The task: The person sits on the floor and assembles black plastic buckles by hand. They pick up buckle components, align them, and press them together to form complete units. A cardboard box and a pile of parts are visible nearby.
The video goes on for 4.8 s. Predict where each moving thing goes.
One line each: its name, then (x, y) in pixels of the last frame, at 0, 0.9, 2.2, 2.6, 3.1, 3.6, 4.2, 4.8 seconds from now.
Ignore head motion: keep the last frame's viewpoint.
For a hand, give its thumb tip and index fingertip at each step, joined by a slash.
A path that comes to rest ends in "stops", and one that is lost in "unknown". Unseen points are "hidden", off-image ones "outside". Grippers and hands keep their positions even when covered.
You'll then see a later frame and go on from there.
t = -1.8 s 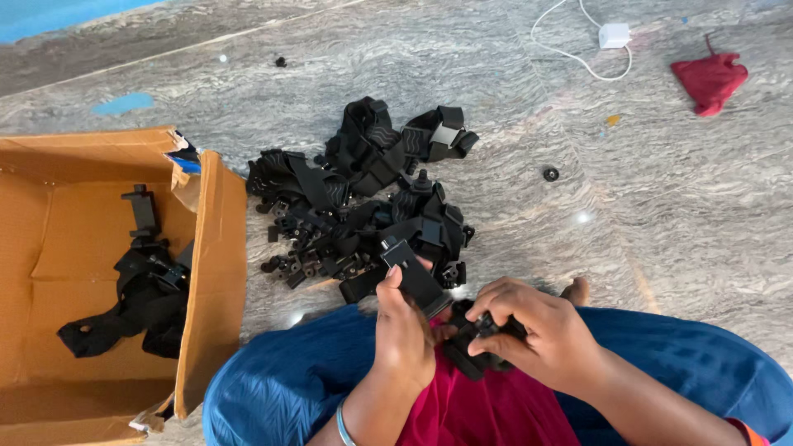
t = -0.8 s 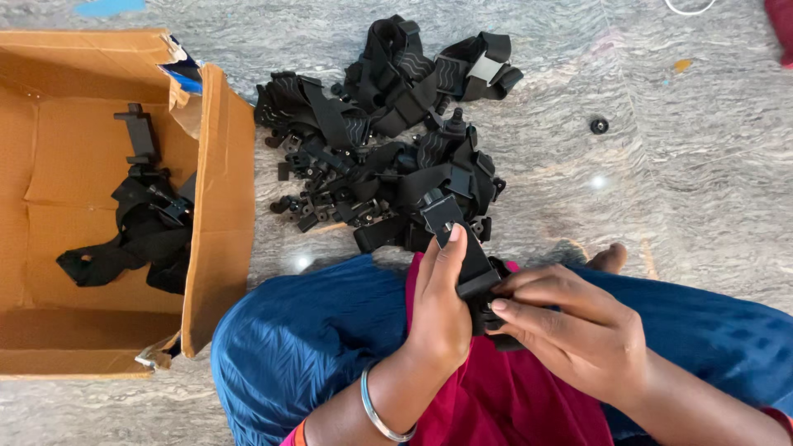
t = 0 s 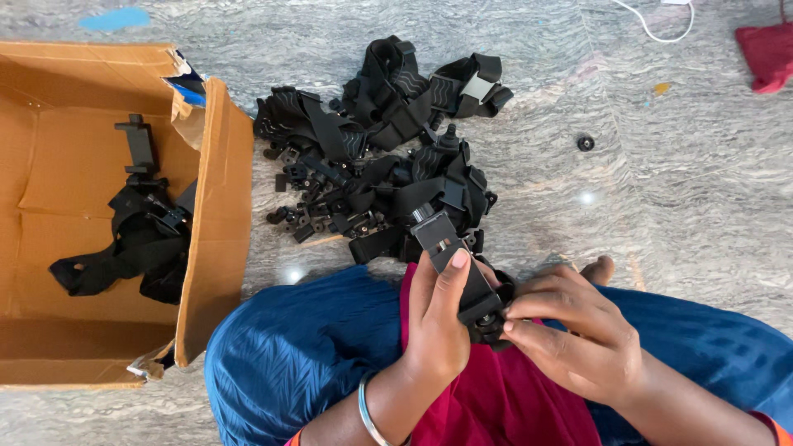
black phone clamp with strap mount: (471, 290) (461, 277) (450, 270) (450, 268) (453, 266) (454, 265) (457, 265) (478, 281)
left hand: (456, 254)/(470, 261) (438, 253)/(452, 247) (431, 251)/(441, 249) (430, 247)/(436, 245) (434, 251)/(429, 235) (430, 251)/(428, 239) (433, 248)/(444, 238) (475, 257)/(480, 253)
right hand: (499, 329)/(510, 321) (491, 314)/(505, 294) (481, 302)/(492, 275) (498, 285)/(491, 265) (478, 298)/(494, 286) (479, 304)/(488, 275) (482, 303)/(497, 272) (481, 342)/(494, 269)

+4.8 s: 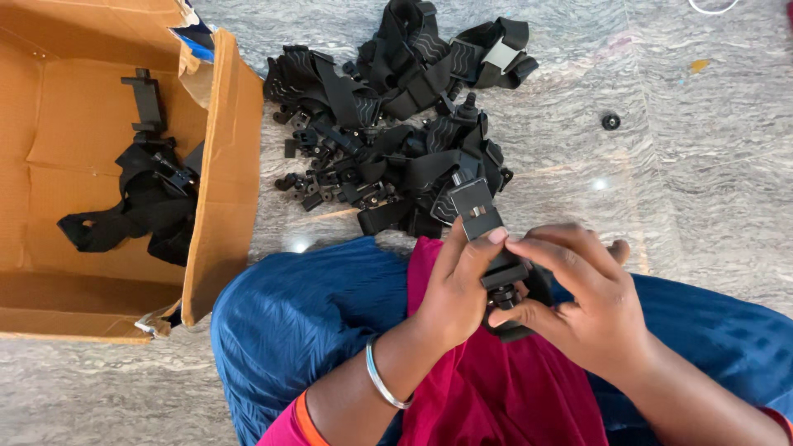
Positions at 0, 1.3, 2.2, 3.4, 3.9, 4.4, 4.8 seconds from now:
black phone clamp with strap mount: (498, 258) (498, 250) (501, 270) (553, 237) (553, 239) (557, 249) (560, 245)
left hand: (497, 234)/(501, 230) (493, 226)/(496, 225) (503, 239)/(504, 225) (564, 302)/(568, 239) (558, 294)/(572, 233) (561, 303)/(584, 254) (529, 312)/(576, 249)
right hand: (497, 320)/(518, 246) (497, 298)/(527, 281) (500, 320)/(513, 271) (545, 301)/(580, 244) (542, 301)/(575, 253) (543, 305)/(582, 273) (544, 301)/(580, 265)

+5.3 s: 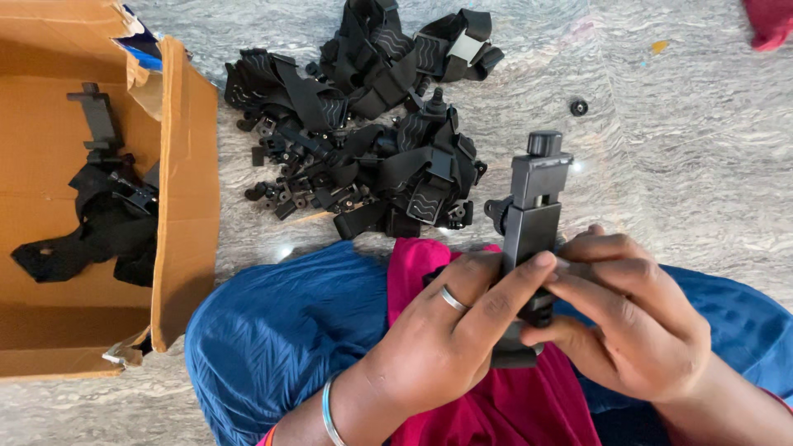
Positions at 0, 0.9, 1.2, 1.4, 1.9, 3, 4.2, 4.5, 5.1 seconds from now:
black phone clamp with strap mount: (529, 250) (473, 202) (455, 187) (460, 185) (458, 192) (469, 207) (499, 260) (506, 229) (492, 178)
left hand: (507, 317)/(533, 264) (462, 241)/(472, 201) (457, 229)/(457, 189) (473, 227)/(469, 185) (472, 254)/(471, 192) (475, 247)/(478, 203) (504, 344)/(504, 247) (513, 309)/(505, 224) (509, 199)/(499, 173)
right hand: (520, 332)/(556, 276) (482, 251)/(499, 202) (489, 237)/(500, 210) (496, 226)/(501, 212) (494, 224)/(500, 197) (478, 249)/(484, 220) (542, 279)/(569, 252) (550, 259)/(573, 221) (539, 199)/(554, 167)

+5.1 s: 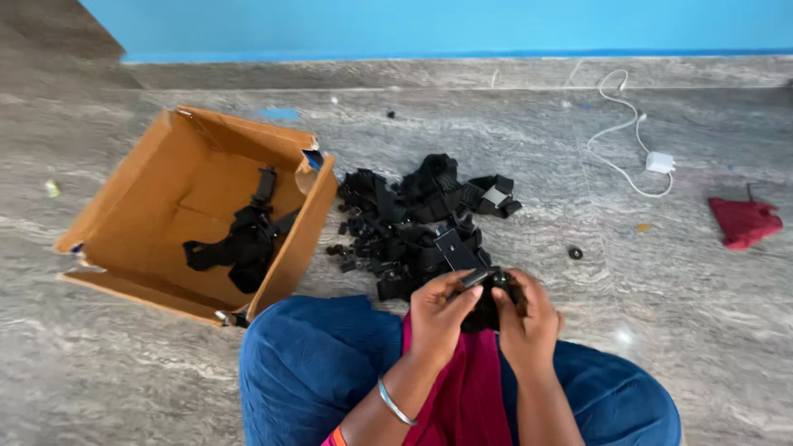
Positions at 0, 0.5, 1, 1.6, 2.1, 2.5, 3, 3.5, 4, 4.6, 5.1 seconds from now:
black phone clamp with strap mount: (468, 265) (456, 253) (459, 269) (461, 268) (464, 271) (469, 270) (464, 270) (464, 268) (460, 267) (463, 276) (456, 270)
left hand: (476, 280)/(474, 264) (445, 295)/(457, 252) (446, 304)/(462, 263) (451, 305)/(465, 262) (454, 306)/(468, 264) (461, 308)/(472, 264) (467, 298)/(468, 264) (466, 296)/(468, 262) (469, 297)/(466, 264) (467, 298)/(468, 269) (461, 301)/(460, 272)
right hand: (496, 286)/(507, 267) (480, 291)/(498, 270) (474, 296)/(489, 280) (475, 299)/(487, 279) (478, 297)/(490, 281) (479, 299)/(492, 281) (482, 298)/(491, 280) (486, 295)/(491, 280) (476, 288)/(479, 280) (468, 304)/(483, 285) (463, 299)/(478, 282)

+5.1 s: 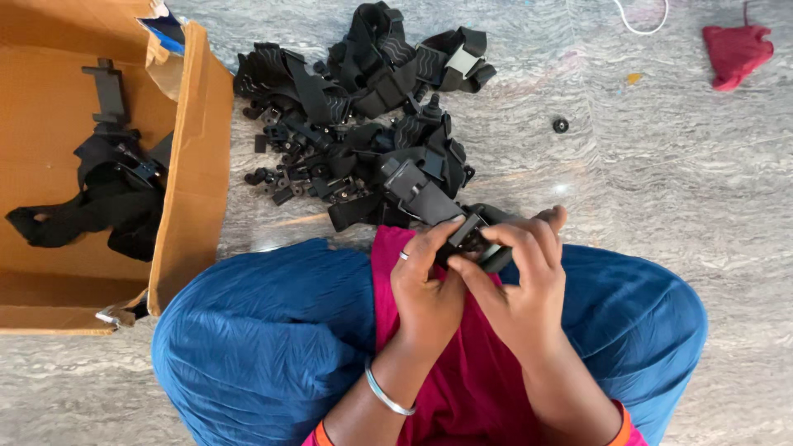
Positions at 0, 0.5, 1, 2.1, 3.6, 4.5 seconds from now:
black phone clamp with strap mount: (451, 218) (453, 223) (457, 222) (453, 213) (488, 274) (500, 280)
left hand: (459, 255)/(457, 222) (460, 255)/(460, 223) (469, 257)/(466, 220) (461, 252)/(465, 221) (501, 323)/(497, 288) (500, 324)/(509, 298)
right hand: (464, 255)/(487, 238) (476, 252)/(496, 241) (480, 248)/(494, 233) (472, 265)/(487, 240) (505, 316)/(523, 293) (508, 320)/(523, 287)

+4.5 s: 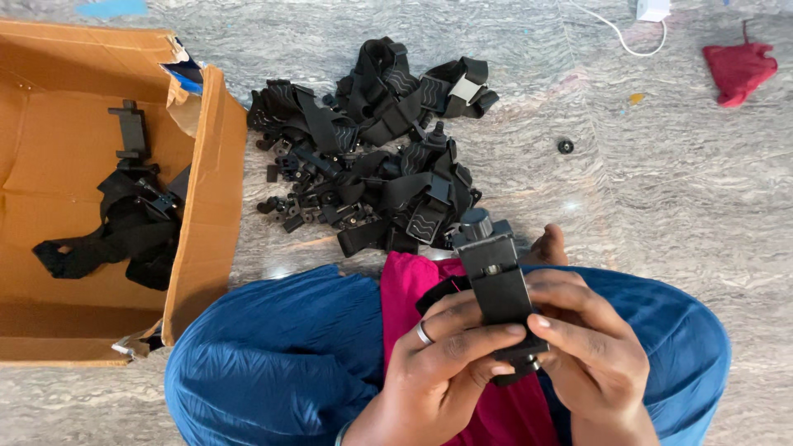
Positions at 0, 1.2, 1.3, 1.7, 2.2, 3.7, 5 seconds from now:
black phone clamp with strap mount: (508, 310) (462, 263) (463, 261) (452, 265) (454, 265) (417, 290) (463, 288)
left hand: (510, 356)/(516, 330) (465, 295)/(473, 269) (468, 296)/(472, 273) (446, 272)/(447, 296) (460, 284)/(410, 238) (418, 281)/(390, 260) (460, 285)/(490, 288)
right hand: (519, 353)/(532, 318) (488, 299)/(511, 276) (478, 303)/(507, 277) (481, 288)/(495, 285) (483, 291)/(499, 279) (454, 299)/(449, 277) (493, 309)/(509, 279)

